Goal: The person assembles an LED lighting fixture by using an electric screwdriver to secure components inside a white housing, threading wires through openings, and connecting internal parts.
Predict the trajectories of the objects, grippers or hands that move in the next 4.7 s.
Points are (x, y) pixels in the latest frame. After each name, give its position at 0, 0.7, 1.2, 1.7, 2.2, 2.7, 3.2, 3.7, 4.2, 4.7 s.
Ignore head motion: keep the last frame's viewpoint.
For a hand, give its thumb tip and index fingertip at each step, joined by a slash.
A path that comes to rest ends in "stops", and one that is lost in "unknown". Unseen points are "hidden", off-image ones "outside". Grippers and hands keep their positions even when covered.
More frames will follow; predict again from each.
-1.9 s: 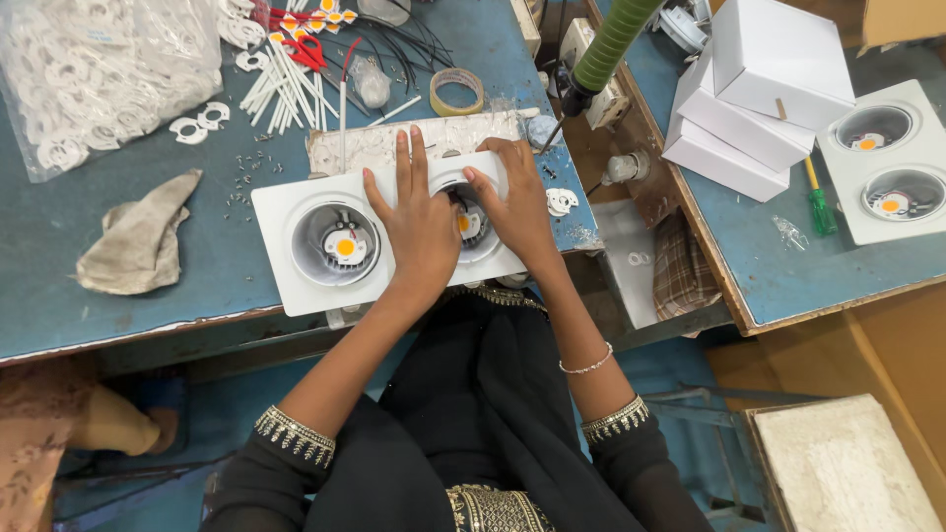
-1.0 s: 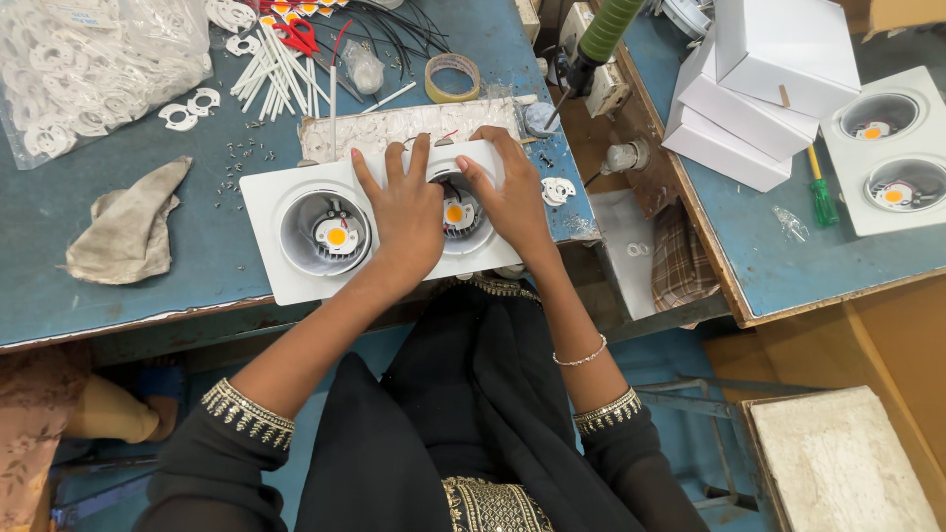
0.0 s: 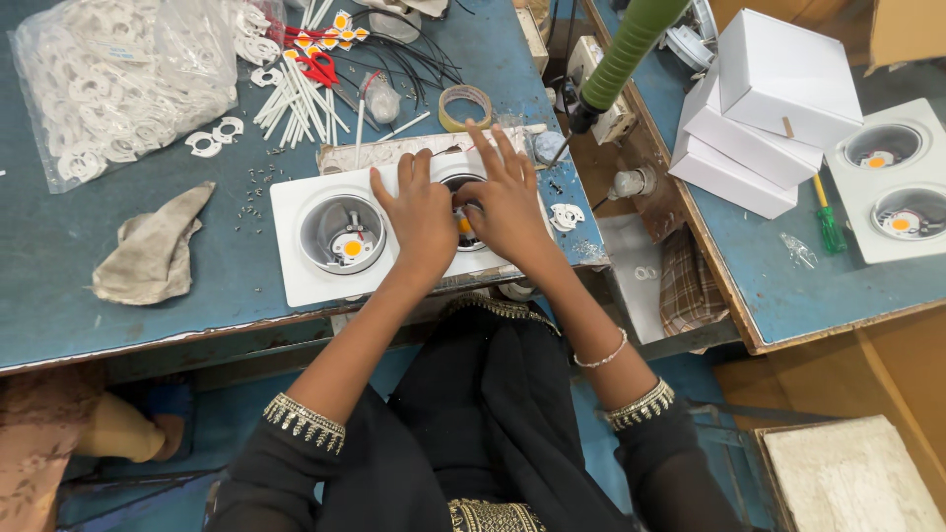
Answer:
white twin LED light housing: (404, 226) (402, 228) (403, 227) (404, 220) (406, 219) (407, 218) (411, 218) (406, 212) (417, 206) (420, 190)
left hand: (443, 208)/(442, 202) (445, 207)/(443, 207) (440, 218)/(444, 216) (443, 212)/(446, 210) (448, 216)/(455, 217) (454, 210)/(453, 210) (459, 217)/(448, 208) (434, 146)/(437, 140) (317, 118)/(302, 103) (298, 109)/(301, 112)
right hand: (471, 215)/(462, 211) (467, 214)/(472, 215) (525, 180)/(531, 177) (483, 211)/(474, 208) (482, 219)/(466, 215) (477, 218)/(463, 213) (480, 214)/(471, 214) (482, 212)/(475, 211) (486, 206)/(478, 203) (487, 191)/(477, 182)

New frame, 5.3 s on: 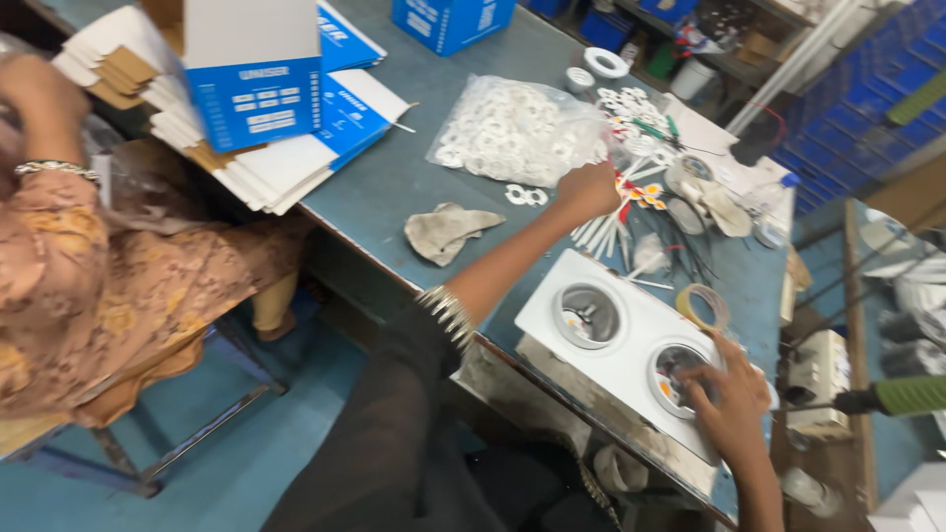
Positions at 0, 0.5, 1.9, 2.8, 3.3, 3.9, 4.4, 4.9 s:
thin white wire sleeve: (609, 160) (803, 310) (833, 256) (824, 220) (826, 216) (783, 234) (798, 251) (759, 253)
red and black lead wires: hidden (714, 328) (682, 289) (705, 282) (708, 283) (692, 293) stops
left hand: (611, 204)/(608, 197) (730, 323)/(715, 323) (700, 258)/(701, 263) (719, 271)/(722, 272) (720, 276)/(722, 276) (711, 282)/(718, 256) (708, 280)/(714, 258) (709, 282)/(709, 269)
right hand: (686, 384)/(683, 374) (752, 330)/(735, 326) (752, 262)/(756, 257) (764, 238)/(762, 239) (762, 240)/(758, 248) (731, 269)/(731, 269) (739, 270)/(735, 274) (724, 273)/(727, 277)

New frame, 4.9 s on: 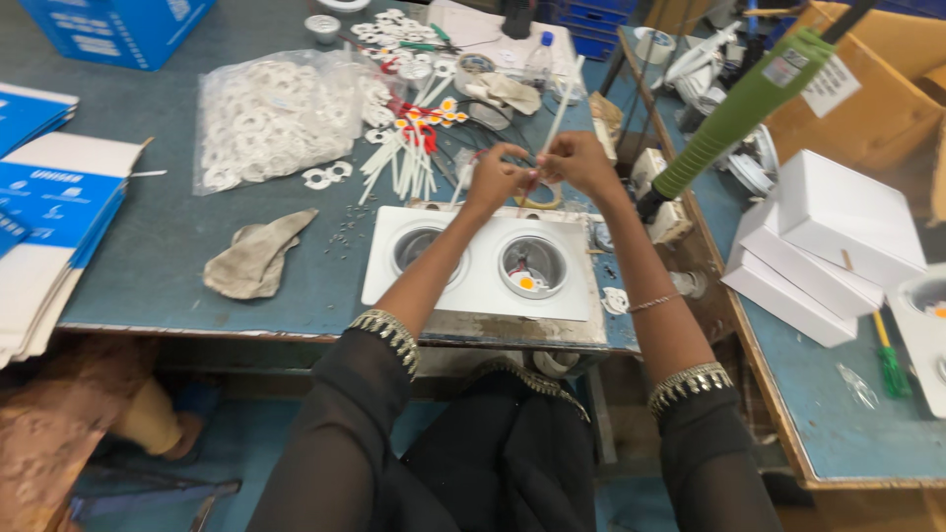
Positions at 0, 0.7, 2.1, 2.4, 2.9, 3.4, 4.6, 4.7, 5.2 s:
thin white wire sleeve: (554, 126) (566, 129) (515, 201) (532, 191) (504, 202) (508, 202) hidden hidden (531, 198)
red and black lead wires: (526, 192) (525, 194) hidden hidden hidden hidden (532, 168) (543, 169) (545, 158)
left hand: (533, 172)/(528, 161) (534, 217)/(526, 218) (512, 187)/(504, 189) (513, 187)/(507, 188) (513, 186)/(507, 183) (513, 185)/(507, 184) (526, 188)/(520, 186) (530, 209)/(522, 199) (518, 282)/(518, 234)
right hand: (538, 158)/(543, 160) (548, 167)/(545, 172) (564, 244)/(548, 238) (536, 218)/(514, 214) (541, 241)/(527, 234) (528, 235)/(511, 231) (551, 279)/(561, 249) (548, 287)/(566, 255) (547, 295)/(568, 258)

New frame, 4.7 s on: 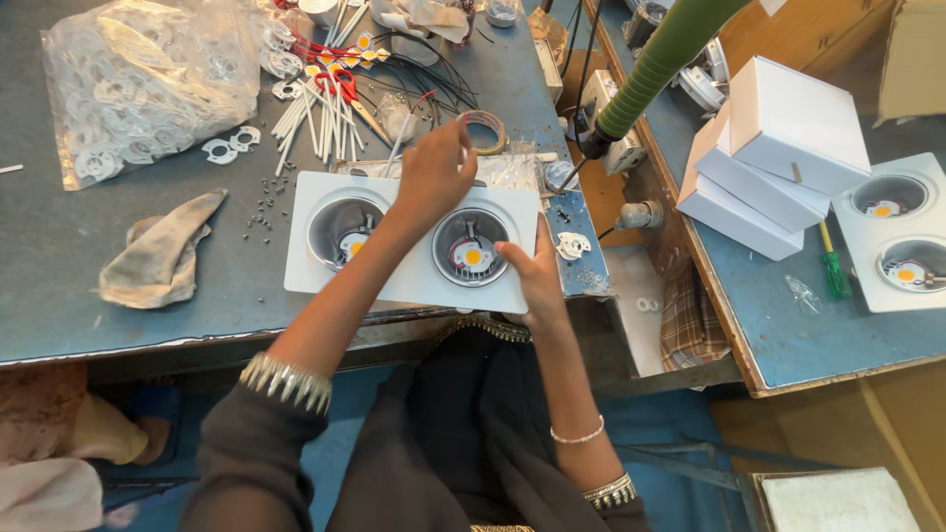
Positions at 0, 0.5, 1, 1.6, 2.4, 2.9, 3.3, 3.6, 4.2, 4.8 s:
left hand: (471, 158)/(460, 147) (466, 243)/(458, 192) (464, 239)/(451, 193) (463, 233)/(450, 189) (466, 255)/(459, 215) (458, 257)/(468, 246) stops
right hand: (497, 247)/(515, 206) (497, 256)/(517, 211) (495, 253)/(492, 248) (483, 239)/(481, 189) (489, 228)/(481, 167) (491, 198)/(483, 187) (492, 179)/(468, 185) (493, 178)/(471, 181) (500, 184)/(478, 180) (568, 225)/(575, 219)

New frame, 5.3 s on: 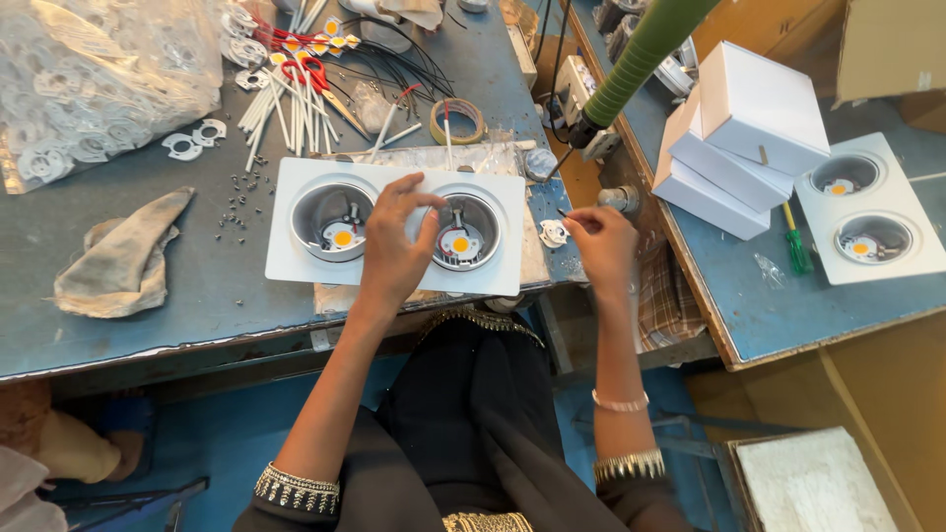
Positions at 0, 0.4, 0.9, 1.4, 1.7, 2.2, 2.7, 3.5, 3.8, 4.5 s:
green electric screwdriver: (639, 56) (639, 56) (639, 56) (639, 56) (639, 56) (639, 56) (639, 56) (684, 34) (775, 65) (599, 70)
small black screw: (563, 213) (472, 216) (463, 217) (466, 215) hidden hidden hidden hidden hidden hidden
left hand: (437, 214)/(445, 203) (471, 224)/(468, 219) (455, 225)/(453, 222) (448, 214)/(447, 210) stops
right hand: (565, 222)/(571, 215) (480, 226)/(483, 218) (480, 225)/(474, 215) (493, 228)/(475, 222) (493, 227)/(476, 223) (492, 225)/(475, 222) (490, 225)/(471, 218) (689, 46)/(672, 11) (858, 45)/(711, 78) (608, 87)/(551, 64)

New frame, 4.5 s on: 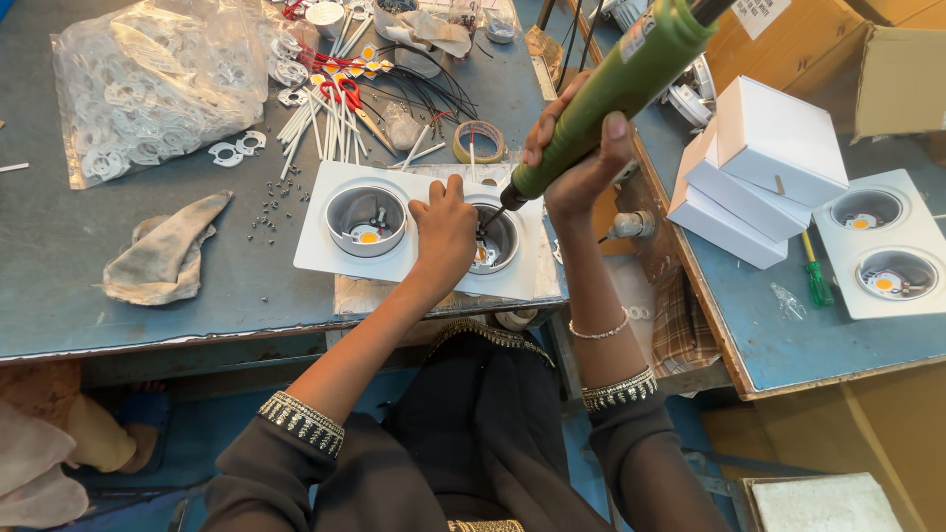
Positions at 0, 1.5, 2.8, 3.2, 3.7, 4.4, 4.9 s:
green electric screwdriver: (609, 98) (582, 93) (579, 96) (582, 95) (590, 96) (578, 102) (567, 102)
left hand: (463, 230)/(466, 231) (464, 229)/(467, 230) (462, 248)/(465, 250) stops
right hand: (620, 117)/(570, 96) (593, 105)/(547, 96) (592, 102)/(544, 97) (591, 104)/(544, 96) (597, 107)/(548, 99) (583, 119)/(536, 103) (568, 122)/(529, 102)

